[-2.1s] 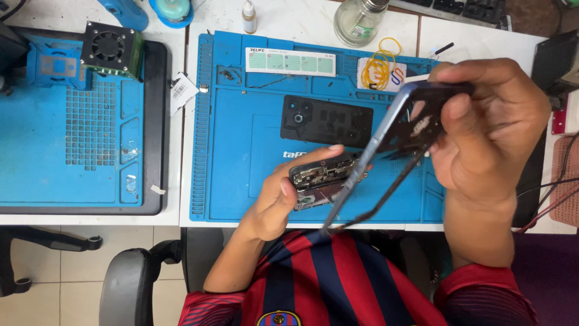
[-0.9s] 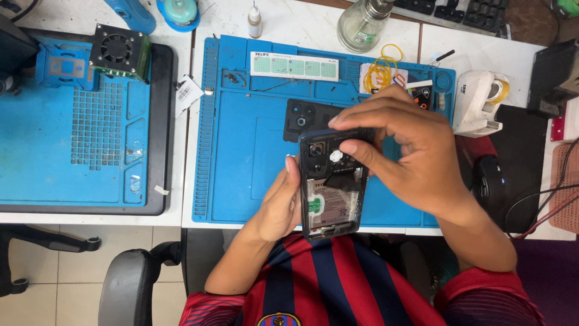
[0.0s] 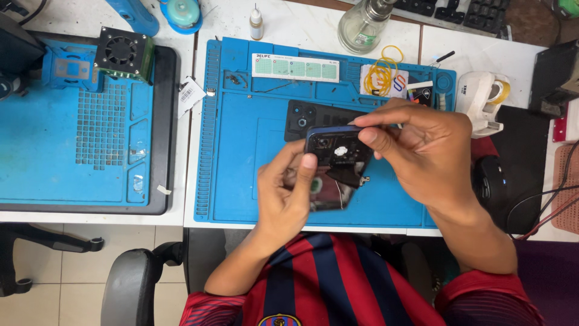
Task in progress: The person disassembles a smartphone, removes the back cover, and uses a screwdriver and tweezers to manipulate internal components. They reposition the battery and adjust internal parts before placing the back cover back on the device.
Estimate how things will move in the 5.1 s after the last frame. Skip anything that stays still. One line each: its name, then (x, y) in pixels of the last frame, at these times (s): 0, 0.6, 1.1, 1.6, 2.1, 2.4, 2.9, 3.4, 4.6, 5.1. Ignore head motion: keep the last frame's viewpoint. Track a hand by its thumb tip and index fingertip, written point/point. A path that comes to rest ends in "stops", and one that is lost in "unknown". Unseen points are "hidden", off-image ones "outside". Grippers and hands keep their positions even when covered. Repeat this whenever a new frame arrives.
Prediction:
smartphone body with exposed battery: (335, 170) (325, 157) (324, 152) (293, 148) (278, 140) (289, 125) (263, 141) (256, 144) (274, 170) (285, 183)
dark blue phone midframe: (336, 165) (326, 154) (325, 149) (293, 147) (278, 139) (289, 124) (263, 141) (256, 144) (274, 170) (285, 183)
left hand: (312, 158)/(321, 145) (308, 151)/(313, 141) (298, 147)/(300, 135) (256, 132)/(261, 120) (234, 130)/(243, 116) (260, 151)/(301, 102) (247, 180)/(265, 104) (254, 203)/(247, 105) (285, 224)/(256, 125) (332, 224)/(261, 132)
right hand: (361, 131)/(359, 120) (351, 144)/(349, 131) (346, 151)/(343, 131) (331, 173)/(326, 160) (327, 176)/(317, 160) (350, 161)/(334, 149) (357, 181)/(360, 157) (361, 184)/(366, 176) (372, 172)/(373, 155) (375, 171)/(368, 159)

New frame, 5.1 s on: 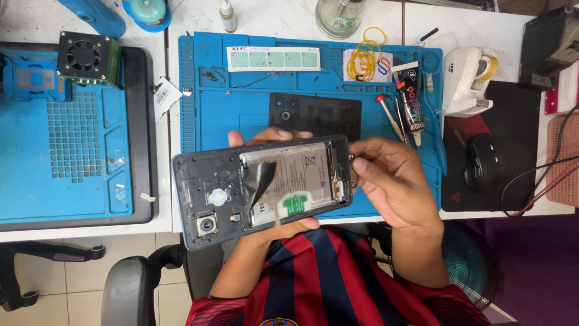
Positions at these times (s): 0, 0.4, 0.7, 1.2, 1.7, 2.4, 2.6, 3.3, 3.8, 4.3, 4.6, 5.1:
smartphone body with exposed battery: (263, 188) (270, 200) (275, 198) (272, 193) (268, 191) (266, 190) (266, 190) (267, 188) (271, 192) (270, 188) (272, 181) (277, 169)
dark blue phone midframe: (263, 188) (270, 200) (275, 198) (272, 193) (268, 191) (266, 190) (266, 190) (267, 188) (271, 192) (270, 188) (272, 181) (277, 169)
small metal cover plate: (353, 170) hidden hidden hidden hidden (342, 193) (338, 192) (339, 194) (342, 200) stops
left hand: (315, 227)/(233, 136) (233, 150)/(291, 154) (329, 229)/(245, 136) (337, 216)/(231, 129) (336, 216)/(246, 134) (333, 220)/(234, 136) (336, 221)/(236, 137) (337, 223)/(240, 135) (340, 229)/(251, 143) (337, 225)/(249, 130) (335, 225)/(256, 118) (331, 214)/(274, 119)
right hand: (361, 165)/(353, 153) (358, 164)/(347, 153) (358, 165)/(349, 157) (357, 173)/(352, 156) (353, 179)/(356, 162) (346, 198)/(372, 171) (340, 205)/(355, 189) (336, 212)/(353, 182) (336, 212)/(349, 201) (367, 191)/(344, 194) (347, 184)/(341, 199) (342, 200)/(343, 199)

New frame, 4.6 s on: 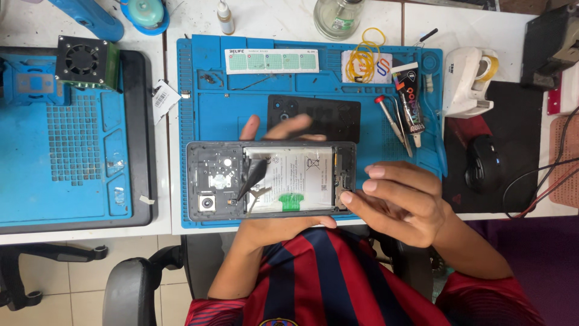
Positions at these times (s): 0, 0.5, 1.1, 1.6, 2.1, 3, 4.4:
smartphone body with exposed battery: (271, 180) (277, 168) (275, 131) (370, 83) (393, 101) (366, 112) (342, 163)
dark blue phone midframe: (271, 180) (277, 168) (275, 131) (370, 83) (393, 101) (366, 112) (345, 174)
small metal cover plate: (344, 196) (344, 197) hidden hidden hidden hidden (304, 187)
left hand: (335, 225)/(256, 117) (332, 214)/(274, 118) (331, 186)/(323, 151) (316, 160)/(311, 135) (315, 153)/(315, 138) (309, 159)/(311, 153) (333, 179)/(328, 168)
right hand: (348, 183)/(341, 199) (343, 200)/(344, 199) (353, 169)/(345, 154) (333, 160)/(348, 128) (333, 160)/(341, 141) (326, 185)/(330, 154) (383, 175)/(378, 150)

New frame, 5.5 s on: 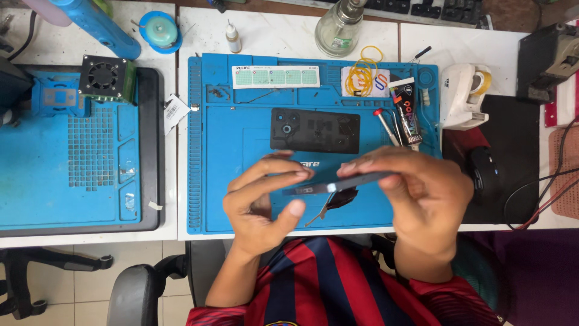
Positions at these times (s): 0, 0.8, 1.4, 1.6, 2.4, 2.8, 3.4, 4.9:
smartphone body with exposed battery: (337, 184) (308, 184) (303, 180) (301, 183) (311, 180) (314, 182) (325, 179) (334, 188)
dark blue phone midframe: (337, 185) (308, 182) (301, 188) (298, 195) (311, 186) (316, 193) (332, 193) (336, 199)
left hand: (304, 203)/(302, 177) (264, 164)/(266, 154) (324, 202)/(285, 164) (314, 206)/(276, 182) (334, 192)/(331, 185) (330, 194)/(326, 190) (339, 196)/(327, 191) (332, 201)/(327, 192)
right hand: (380, 176)/(367, 168) (338, 198)/(341, 176) (333, 192)/(336, 175) (330, 205)/(340, 180) (358, 217)/(358, 186) (371, 216)/(360, 193) (352, 203)/(364, 191) (344, 207)/(360, 193)

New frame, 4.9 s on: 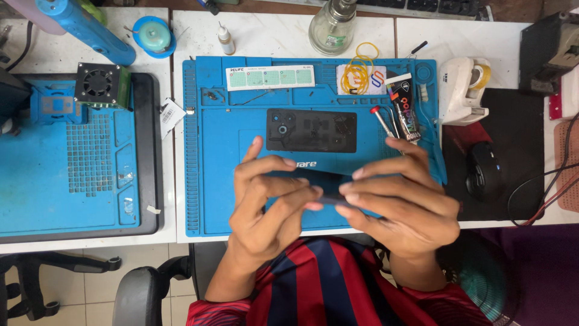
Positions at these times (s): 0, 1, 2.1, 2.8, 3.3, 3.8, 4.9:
smartphone body with exposed battery: (326, 187) (296, 190) (323, 153) (334, 150) (345, 141) (336, 168) (306, 179)
dark blue phone midframe: (327, 199) (294, 202) (311, 164) (318, 160) (323, 150) (336, 169) (306, 180)
left hand: (325, 200)/(318, 192) (324, 213)/(266, 149) (324, 190)/(267, 110) (319, 179)/(312, 166) (324, 173)/(315, 158) (308, 171)/(300, 166) (298, 184)/(303, 180)
right hand: (336, 207)/(351, 193) (331, 207)/(341, 194) (332, 202)/(341, 140) (318, 198)/(345, 115) (325, 169)/(382, 103) (317, 174)/(361, 135) (312, 187)/(316, 175)

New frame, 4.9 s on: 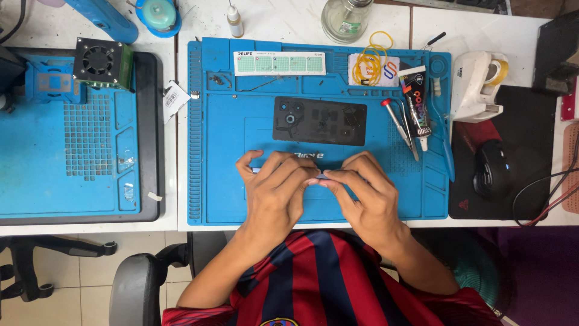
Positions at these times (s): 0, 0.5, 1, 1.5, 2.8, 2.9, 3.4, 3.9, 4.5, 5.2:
smartphone body with exposed battery: (317, 174) (316, 170) (306, 173) (324, 178) (358, 173) (357, 172) (355, 167) (352, 164) (353, 177) (350, 177)
dark blue phone midframe: (317, 176) (316, 173) (306, 175) (324, 178) (355, 173) (354, 172) (335, 169) (342, 162) (337, 175) (333, 175)
small metal cover plate: hidden hidden (258, 159) (239, 192) hidden hidden hidden hidden hidden hidden
left hand: (308, 179)/(314, 175) (308, 183)/(314, 170) (317, 200)/(219, 143) (314, 243)/(239, 156) (347, 201)/(344, 185) (347, 200)/(343, 184) (336, 194)/(324, 186) (347, 193)/(336, 184) (340, 189)/(352, 135) (335, 182)/(342, 140)
right hand: (322, 182)/(327, 171) (321, 183)/(324, 169) (335, 195)/(342, 189) (355, 212)/(427, 146) (368, 161)/(389, 95) (364, 157)/(387, 96) (349, 154)/(375, 103) (341, 162)/(362, 95) (342, 160)/(363, 109) (337, 163)/(359, 114)

